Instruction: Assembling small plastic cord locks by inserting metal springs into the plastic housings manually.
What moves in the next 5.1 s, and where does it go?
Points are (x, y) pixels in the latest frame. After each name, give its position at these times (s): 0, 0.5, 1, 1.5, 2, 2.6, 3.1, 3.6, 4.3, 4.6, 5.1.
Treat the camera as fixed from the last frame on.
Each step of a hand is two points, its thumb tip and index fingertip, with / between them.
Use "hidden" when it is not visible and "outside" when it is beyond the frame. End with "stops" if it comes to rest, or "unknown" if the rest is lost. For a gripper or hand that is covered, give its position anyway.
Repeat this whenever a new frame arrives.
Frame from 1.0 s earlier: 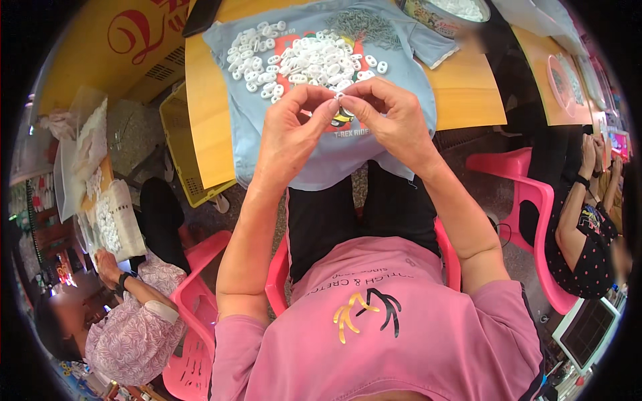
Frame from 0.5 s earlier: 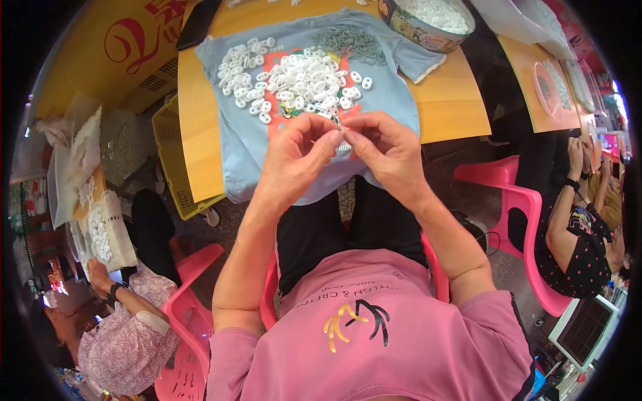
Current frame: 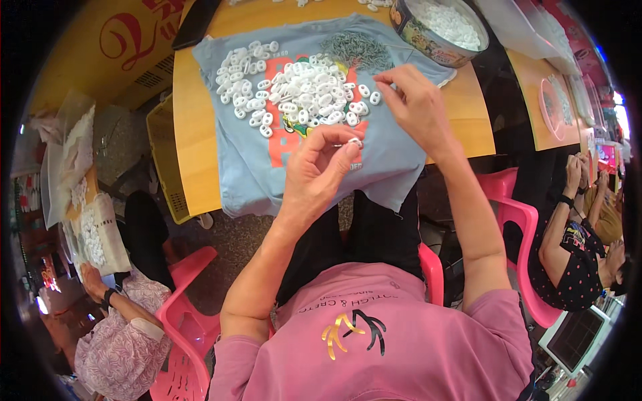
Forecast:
white plastic cord lock housing: (355, 142) (356, 155) (352, 156) (353, 157) (353, 159) (347, 152) (347, 134) (345, 137) (345, 138) (347, 140) (346, 144)
small metal spring: hidden hidden hidden hidden hidden hidden (353, 125) (353, 130) (353, 137) stops
left hand: (355, 147)/(356, 139) (351, 161)/(353, 152) (348, 160)/(350, 152) (349, 162)/(352, 153) (349, 162)/(351, 154) (346, 158)/(348, 149) (345, 142)/(347, 131) (343, 143)/(342, 131) (344, 146)/(344, 140) (346, 150)/(343, 143) (347, 152)/(343, 146)
right hand: (383, 85)/(382, 77) (389, 85)/(383, 74) (391, 83)/(390, 77) (381, 75)/(384, 69) (374, 88)/(375, 82) (365, 77)/(359, 73) (362, 132)/(356, 130) (361, 122)/(352, 124) (365, 129)/(355, 131) (364, 132)/(355, 132) (363, 132)/(354, 137)

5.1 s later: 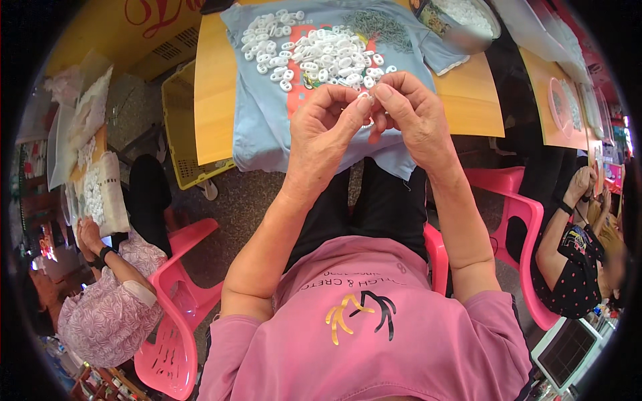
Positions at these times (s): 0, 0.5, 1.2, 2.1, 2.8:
white plastic cord lock housing: (364, 96) (365, 99) (367, 103) (372, 107) (364, 102)
small metal spring: (371, 94) (371, 96) (373, 102) (378, 112) hidden
left hand: (366, 101)/(361, 99) (367, 102)/(362, 100) (371, 109)/(365, 109) (375, 110)/(372, 110) (369, 104)/(367, 106)
right hand: (381, 87)/(373, 93) (381, 90)/(373, 95) (380, 99)/(371, 101) (383, 101)/(375, 98) (375, 93)/(371, 97)

